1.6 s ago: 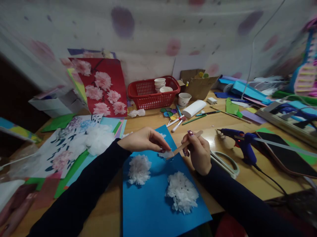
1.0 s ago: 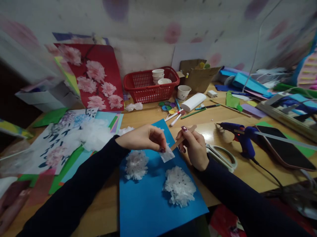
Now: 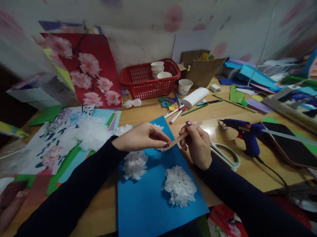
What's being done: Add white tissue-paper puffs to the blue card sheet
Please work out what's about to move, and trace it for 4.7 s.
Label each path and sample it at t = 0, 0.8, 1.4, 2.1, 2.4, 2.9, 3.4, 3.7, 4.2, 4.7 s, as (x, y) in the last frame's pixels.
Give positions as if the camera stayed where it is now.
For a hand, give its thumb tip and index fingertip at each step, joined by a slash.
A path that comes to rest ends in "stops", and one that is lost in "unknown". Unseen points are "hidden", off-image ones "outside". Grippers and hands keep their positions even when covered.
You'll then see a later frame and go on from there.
wooden craft stick: (182, 136) (192, 132) (191, 135) (183, 132) (189, 129) (195, 127) (179, 136) (180, 134) (181, 141) (177, 144)
small white tissue piece: (164, 147) (164, 146) (165, 146) (166, 146) (167, 143) (160, 138) (161, 149) (163, 146) (163, 147) (161, 145)
left hand: (167, 147)/(171, 145) (166, 148)/(171, 135) (167, 150)/(173, 138) (168, 149)/(172, 134) (169, 149)/(170, 133) (161, 140)/(162, 127) (160, 151)/(162, 136) (160, 149)/(163, 136) (162, 148)/(163, 134) (156, 147)/(161, 135)
right hand: (187, 122)/(181, 134) (204, 118)/(196, 129) (199, 121)/(190, 133) (194, 115)/(186, 127) (196, 116)/(186, 128) (204, 115)/(192, 126) (180, 128)/(174, 136) (182, 126)/(176, 135) (180, 135)/(174, 143) (174, 141)/(169, 145)

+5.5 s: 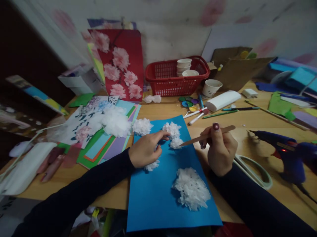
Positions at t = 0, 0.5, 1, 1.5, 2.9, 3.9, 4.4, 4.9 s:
small white tissue piece: hidden (116, 129) (129, 135) (177, 146) (179, 144) (173, 141) (184, 142) (184, 145)
left hand: (159, 147)/(172, 136) (114, 128)/(111, 125) (128, 132)/(123, 129) (174, 142)/(180, 134) (178, 149)/(182, 135) (174, 141)/(177, 128) (185, 143)/(192, 130) (183, 143)/(194, 130)
right hand: (215, 125)/(201, 136) (213, 124)/(202, 133) (216, 124)/(202, 133) (212, 126)/(201, 136) (218, 122)/(208, 133) (218, 121)/(207, 134) (218, 121)/(206, 131) (213, 129)/(203, 138)

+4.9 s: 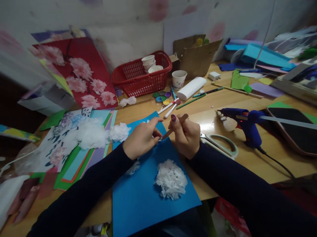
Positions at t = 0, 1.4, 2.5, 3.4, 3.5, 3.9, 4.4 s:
small white tissue piece: (160, 140) (154, 139) hidden hidden hidden hidden hidden
left hand: (157, 138)/(165, 123) (134, 145)/(145, 130) (80, 131)/(82, 128) (72, 127)/(76, 127) (71, 126)/(75, 126) (80, 132)/(79, 129) (81, 132)/(78, 130)
right hand: (174, 119)/(170, 129) (178, 117)/(171, 127) (180, 110)/(174, 122) (176, 112)/(172, 123) stops

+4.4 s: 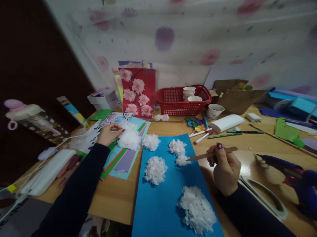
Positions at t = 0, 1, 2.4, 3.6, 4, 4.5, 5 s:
small white tissue piece: (122, 131) (117, 123) (183, 152) (184, 152) (184, 152) (184, 152) (185, 155)
left hand: (123, 131)/(121, 129) (117, 122)/(119, 121) (187, 150)/(186, 152) (185, 151)/(185, 148) (183, 152)/(185, 149) (188, 152)/(185, 147) (189, 157)/(186, 148)
right hand: (219, 145)/(209, 153) (219, 145)/(208, 153) (218, 143)/(209, 150) (222, 142)/(213, 149) (223, 142)/(213, 149) (225, 141)/(214, 148) (224, 142)/(214, 151)

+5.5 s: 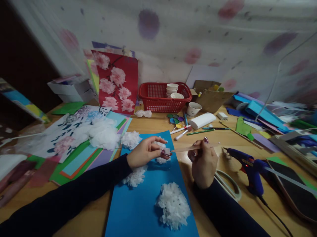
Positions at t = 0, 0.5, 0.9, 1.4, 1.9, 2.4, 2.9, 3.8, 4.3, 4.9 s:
wooden craft stick: (191, 147) (189, 149) (188, 149) (186, 150) (181, 156) (182, 155) (181, 156) (185, 154) (188, 149) (185, 156)
small white tissue piece: (166, 152) (165, 154) (165, 154) (167, 158) (166, 164) (167, 165) (166, 165) (165, 157) (169, 158) (169, 156)
left hand: (168, 153)/(165, 144) (167, 154)/(166, 145) (167, 155)/(166, 145) (166, 158)/(168, 148) (167, 166)/(171, 154) (169, 165)/(173, 157) (172, 165)/(175, 157) (164, 156)/(165, 156) (167, 159)/(168, 158) (167, 158)/(167, 155)
right hand: (205, 138)/(196, 146) (199, 138)/(192, 146) (201, 138)/(193, 146) (193, 138)/(187, 148) (188, 140)/(184, 152) (189, 140)/(184, 151) (188, 141)/(183, 151) (188, 145)/(181, 153) (193, 141)/(185, 148) (182, 153)/(175, 160)

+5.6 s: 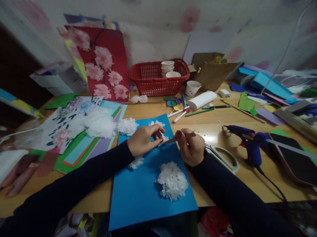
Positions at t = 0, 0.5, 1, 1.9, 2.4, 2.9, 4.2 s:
wooden craft stick: (178, 138) (176, 135) (188, 133) (183, 132) (184, 126) (182, 129) (184, 131)
small white tissue piece: hidden hidden hidden (98, 110) (119, 111) (160, 130) (160, 139)
left hand: (160, 139)/(164, 135) (159, 139)/(163, 134) (159, 137)/(163, 133) (94, 109)/(94, 107) (113, 108)/(116, 108) (158, 130)/(159, 125) (160, 141)/(160, 131)
right hand: (179, 134)/(173, 140) (177, 130)/(173, 136) (193, 125)/(184, 135) (191, 121)/(182, 132) (193, 119)/(183, 127) (189, 119)/(181, 128) (198, 116)/(189, 126)

